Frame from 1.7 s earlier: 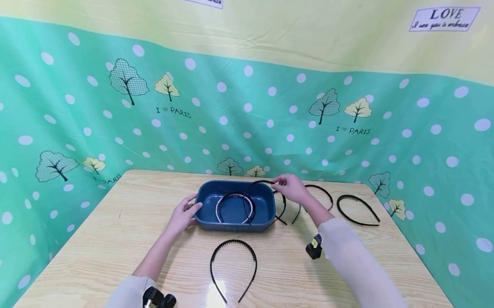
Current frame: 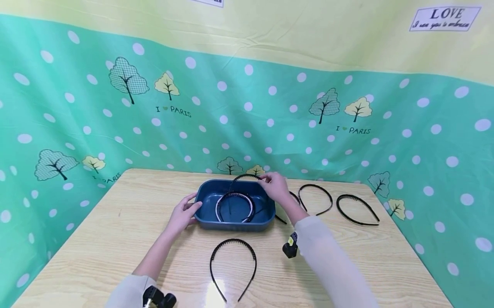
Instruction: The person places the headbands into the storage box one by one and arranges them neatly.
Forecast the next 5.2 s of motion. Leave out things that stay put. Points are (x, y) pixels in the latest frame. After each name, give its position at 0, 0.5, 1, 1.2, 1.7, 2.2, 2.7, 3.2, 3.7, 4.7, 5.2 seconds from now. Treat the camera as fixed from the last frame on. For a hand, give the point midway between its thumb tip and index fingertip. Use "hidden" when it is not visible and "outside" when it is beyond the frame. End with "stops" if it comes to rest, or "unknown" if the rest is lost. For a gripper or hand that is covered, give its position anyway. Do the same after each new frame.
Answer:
black toothed headband: (249, 192) (243, 195) (238, 197) (236, 200) (235, 203) stops
right hand: (255, 180) (249, 181) (245, 184) (244, 185) (243, 188) (243, 190) (242, 193) (241, 193) (242, 189) (257, 180) (279, 177)

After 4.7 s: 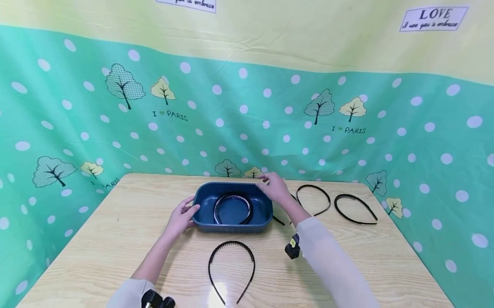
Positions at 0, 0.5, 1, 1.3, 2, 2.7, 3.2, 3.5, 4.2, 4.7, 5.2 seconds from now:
right hand: (254, 181) (276, 178) (304, 178) (321, 182) (339, 193) (353, 201) (360, 204) (363, 206) (371, 208) (368, 209) (369, 212)

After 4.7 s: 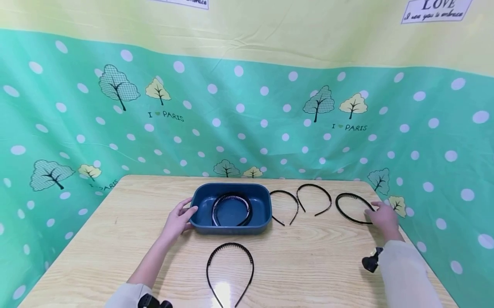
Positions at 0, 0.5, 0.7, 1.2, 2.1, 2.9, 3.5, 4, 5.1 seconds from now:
black toothed headband: (355, 208) (355, 209) (355, 209) (354, 209) (353, 200) (341, 196) (334, 194) (330, 193) (309, 189)
right hand: (370, 208) (371, 212) (375, 214) (377, 214) (375, 208) (361, 200) (355, 199) (350, 197) (329, 192)

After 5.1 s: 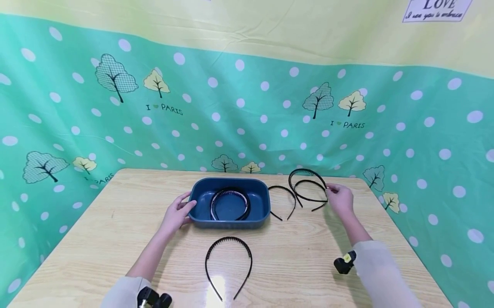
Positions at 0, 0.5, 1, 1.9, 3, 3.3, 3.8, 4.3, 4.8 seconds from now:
black toothed headband: (308, 186) (295, 185) (284, 187) (261, 189) (250, 192) (244, 193) (239, 197) (241, 202) (240, 203)
right hand: (326, 188) (313, 188) (302, 188) (278, 190) (265, 193) (261, 193) (255, 194) (253, 195) (249, 193)

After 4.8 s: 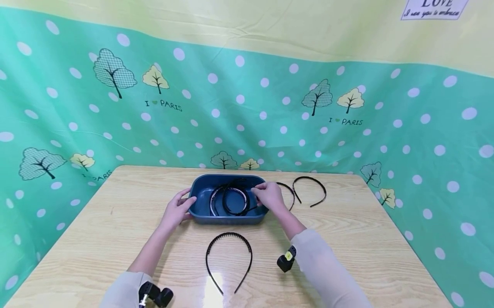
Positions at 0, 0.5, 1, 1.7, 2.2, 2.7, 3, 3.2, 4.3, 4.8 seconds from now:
black toothed headband: (240, 199) (240, 199) (237, 198) (232, 196) stops
right hand: (249, 189) (247, 187) (248, 187) (245, 190) (243, 192) stops

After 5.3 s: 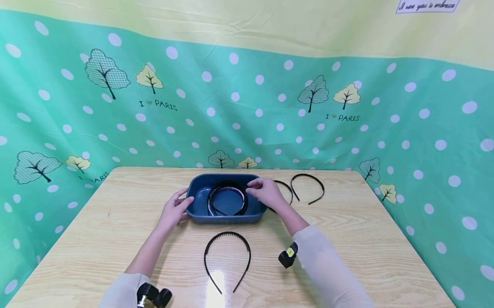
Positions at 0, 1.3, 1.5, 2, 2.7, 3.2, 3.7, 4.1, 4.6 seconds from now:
right hand: (244, 188) (285, 170) (292, 170) (305, 171) (319, 174) (325, 180) (328, 186) (326, 190) (324, 192)

